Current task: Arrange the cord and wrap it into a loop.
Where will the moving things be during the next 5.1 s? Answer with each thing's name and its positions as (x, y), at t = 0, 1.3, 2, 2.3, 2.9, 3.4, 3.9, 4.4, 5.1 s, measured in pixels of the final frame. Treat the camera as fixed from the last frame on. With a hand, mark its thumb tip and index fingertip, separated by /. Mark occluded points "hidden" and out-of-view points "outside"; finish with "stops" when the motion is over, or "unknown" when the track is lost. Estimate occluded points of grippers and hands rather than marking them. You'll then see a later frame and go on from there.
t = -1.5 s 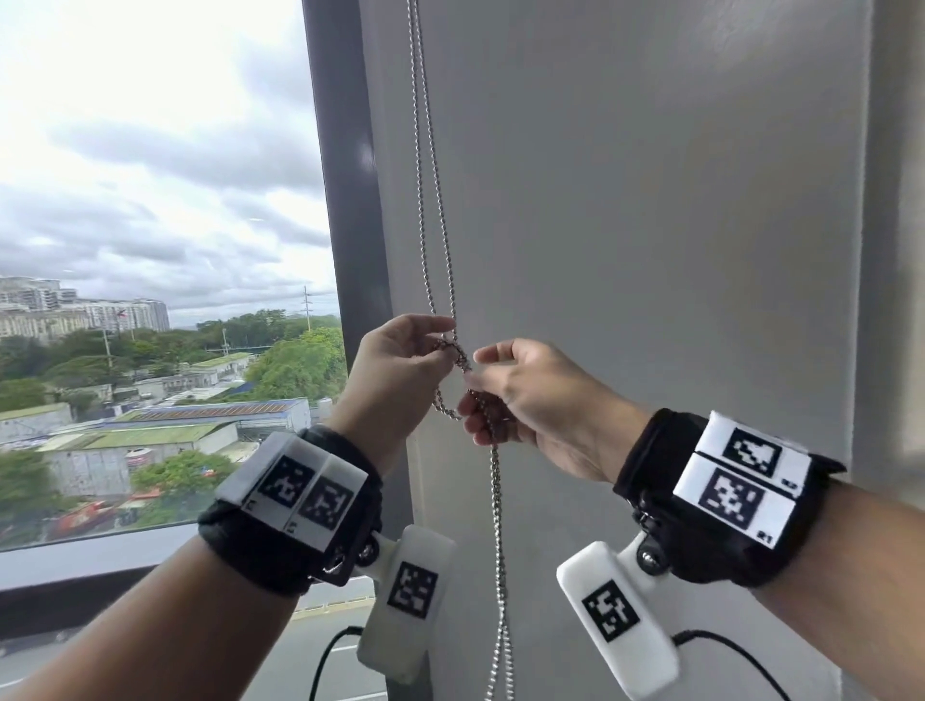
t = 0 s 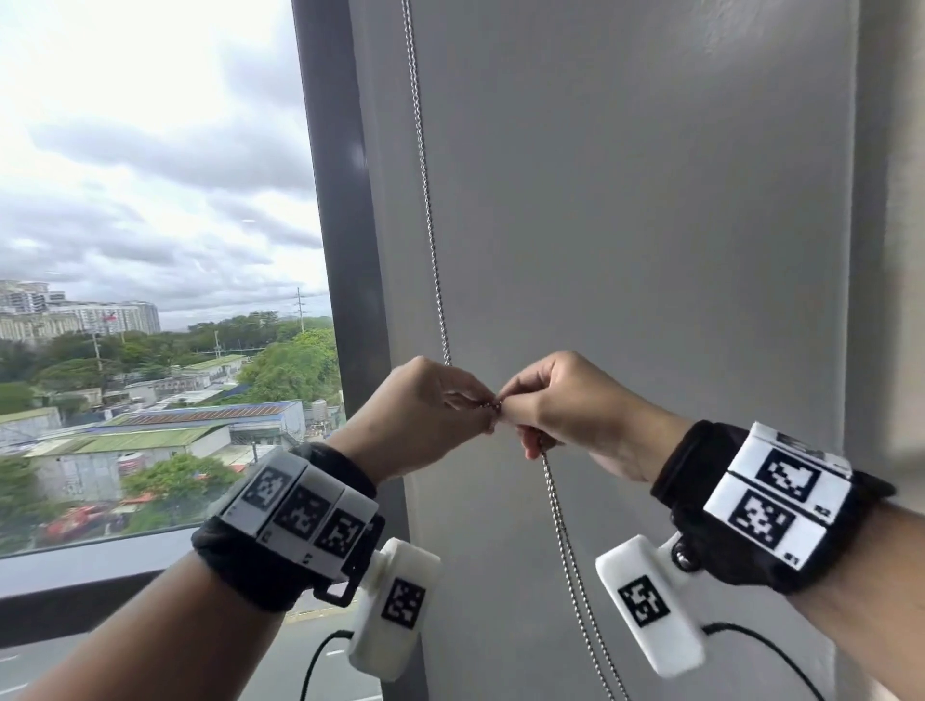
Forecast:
silver beaded blind cord: (494, 406) (462, 361) (456, 349) (463, 354) (455, 359) (464, 333) (457, 335) (442, 330) (445, 310)
left hand: (494, 416)/(498, 416) (455, 337)/(467, 354) (456, 345)/(473, 364) (455, 342)/(473, 353) (458, 327)/(478, 332) (438, 329)/(458, 338) (430, 324)/(447, 334) (407, 337)/(428, 351) (422, 345)/(437, 357)
right hand: (498, 416)/(495, 428) (464, 347)/(452, 348) (468, 329)/(447, 320) (477, 333)/(465, 302) (445, 370)/(439, 367) (508, 264)/(501, 285) (501, 272)/(530, 255) (545, 265)/(544, 289) (531, 146)/(509, 142)

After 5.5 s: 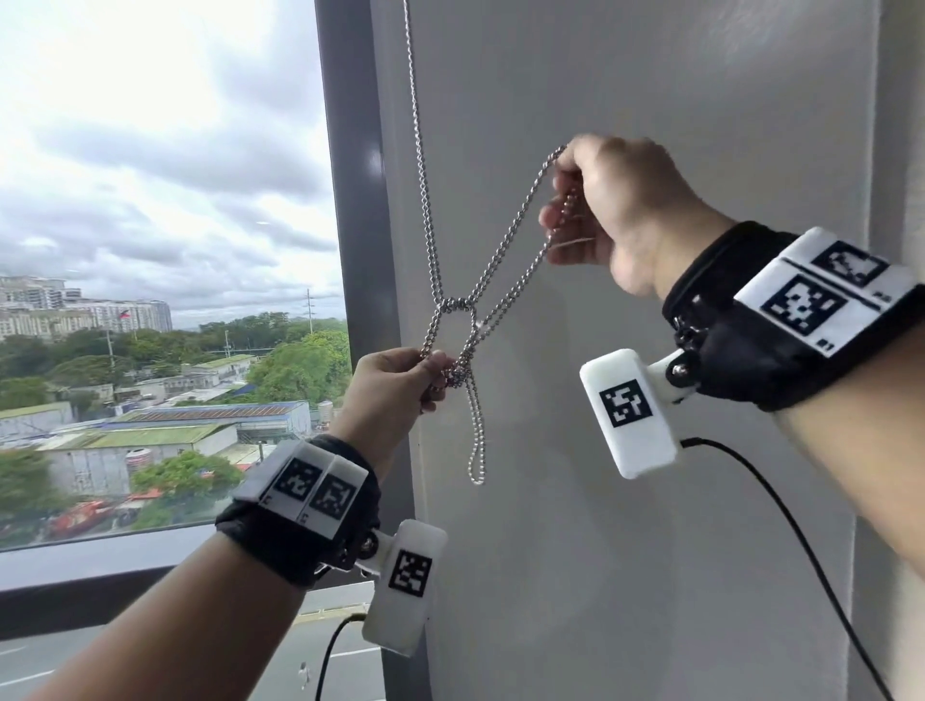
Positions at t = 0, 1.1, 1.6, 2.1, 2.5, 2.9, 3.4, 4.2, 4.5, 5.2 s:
silver beaded blind cord: (465, 315) (464, 344) (472, 342) (484, 369) (492, 400) (502, 429) (526, 440) (487, 431) (475, 419) (477, 344)
left hand: (442, 354)/(454, 365) (451, 360)/(465, 368) (449, 360)/(462, 375) (471, 333)/(486, 353) (503, 341)/(517, 358) (509, 383)/(525, 401) (530, 407)/(540, 407) (487, 374)/(505, 381) (481, 364)/(515, 356) (460, 345)/(469, 333)
right hand: (561, 165)/(556, 183) (557, 230)/(515, 212) (606, 193)/(622, 183) (567, 371)/(596, 378) (488, 380)/(505, 398) (511, 437)/(534, 463) (583, 588)/(588, 611) (580, 507)/(563, 523) (553, 352)/(535, 361) (450, 306)/(465, 331)

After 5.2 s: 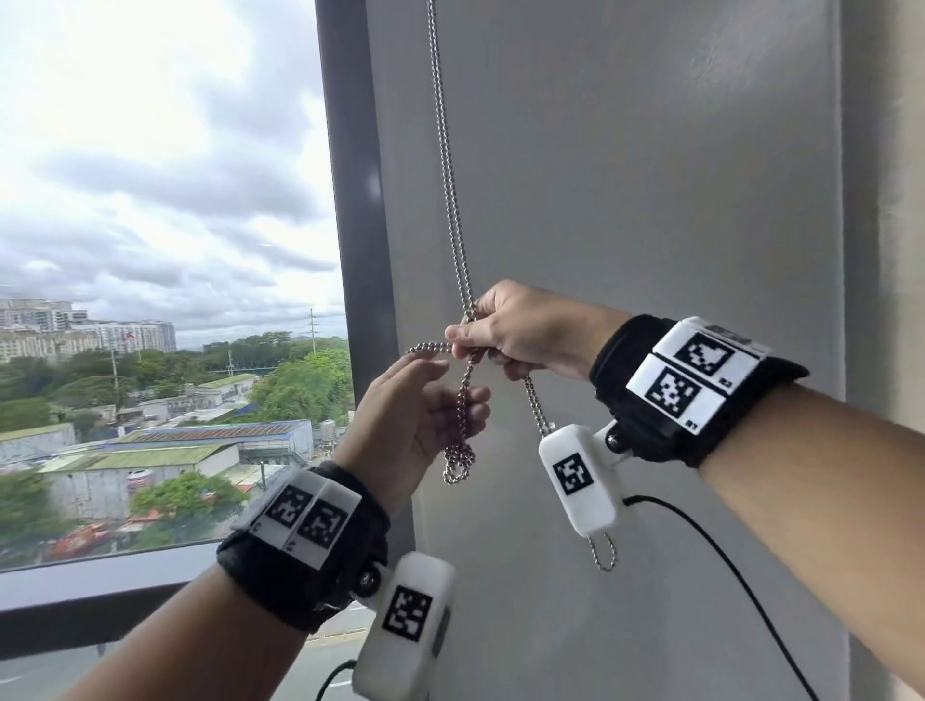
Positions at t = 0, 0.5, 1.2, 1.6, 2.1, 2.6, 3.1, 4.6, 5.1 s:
silver beaded blind cord: (468, 367) (476, 371) (484, 382) (488, 381) (495, 387) (483, 401) (457, 431) (452, 406) (467, 457)
left hand: (453, 368)/(462, 357) (452, 378)/(453, 353) (469, 389)/(468, 343) (468, 373)/(444, 348) (460, 361)/(476, 379) (503, 365)/(514, 372) (487, 380)/(498, 375) (435, 386)/(429, 403) (453, 419)/(449, 442)
right hand: (444, 332)/(457, 355) (459, 336)/(468, 359) (469, 328)/(466, 332) (465, 324)/(466, 324) (477, 334)/(480, 334) (470, 333)/(471, 333) (468, 384)/(448, 381) (489, 462)/(490, 468) (473, 471)/(475, 480)

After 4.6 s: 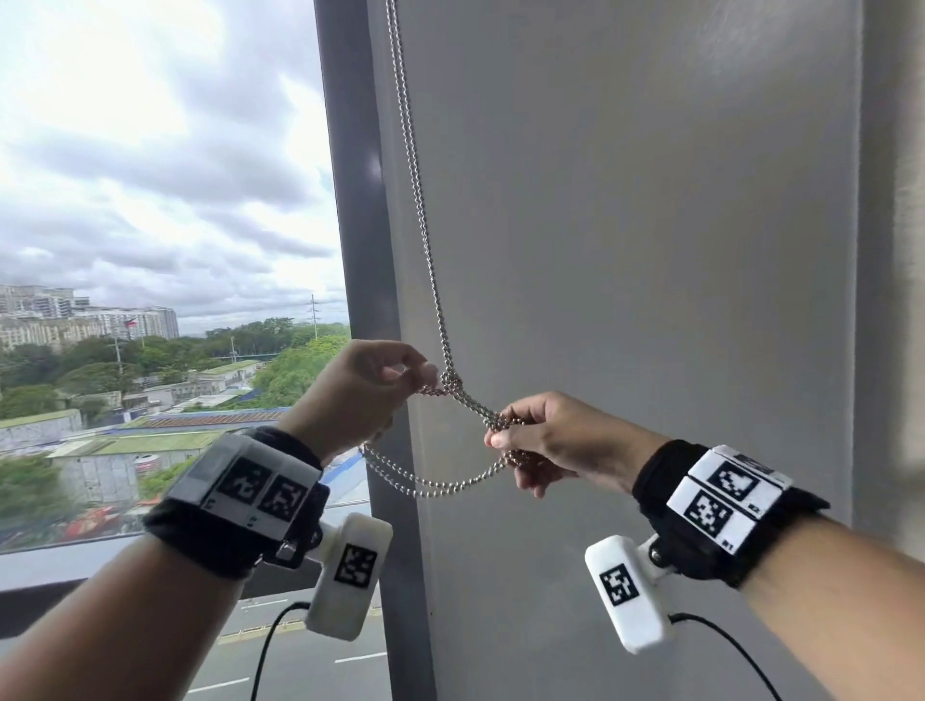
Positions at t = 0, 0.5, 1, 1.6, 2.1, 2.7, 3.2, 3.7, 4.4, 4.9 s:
silver beaded blind cord: (455, 387) (470, 439) (444, 451) (453, 433) (470, 432) (496, 440) (500, 447) (511, 452) (499, 453) (485, 460)
left hand: (438, 367)/(432, 385) (456, 401)/(452, 424) (455, 477)/(465, 498) (454, 516)/(468, 519) (468, 497)/(478, 509) (510, 551)/(515, 554) (504, 493)/(513, 512) (510, 543)/(522, 538) (505, 483)/(500, 506) (467, 458)/(469, 490)
right hand: (493, 444)/(493, 450) (476, 453)/(479, 462) (459, 452)/(474, 476) (436, 361)/(435, 376) (447, 361)/(445, 376) (469, 370)/(469, 386) (473, 375)/(474, 393) (482, 374)/(483, 391) (475, 386)/(473, 402) (464, 484)/(449, 467)

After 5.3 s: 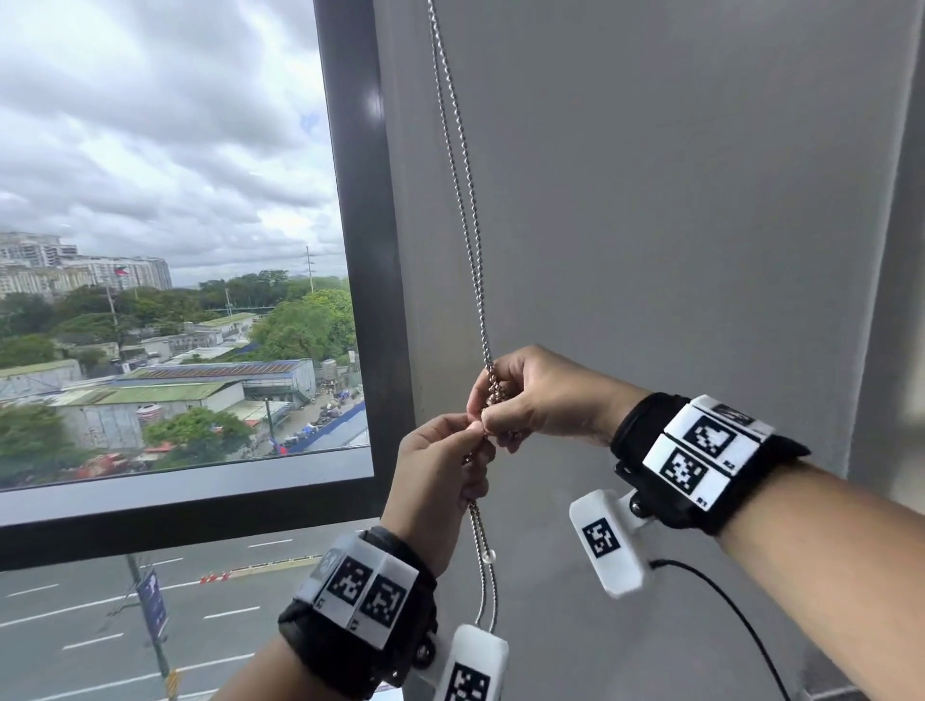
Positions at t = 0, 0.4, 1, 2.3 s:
silver beaded blind cord: (494, 396) (503, 403) (501, 395) (482, 429)
left hand: (482, 431)/(491, 436) (480, 436)/(464, 430) (476, 432)/(460, 432) (487, 453)/(499, 447)
right hand: (484, 425)/(472, 416) (495, 441)/(486, 425) (497, 436)/(486, 430) (505, 476)/(476, 428)

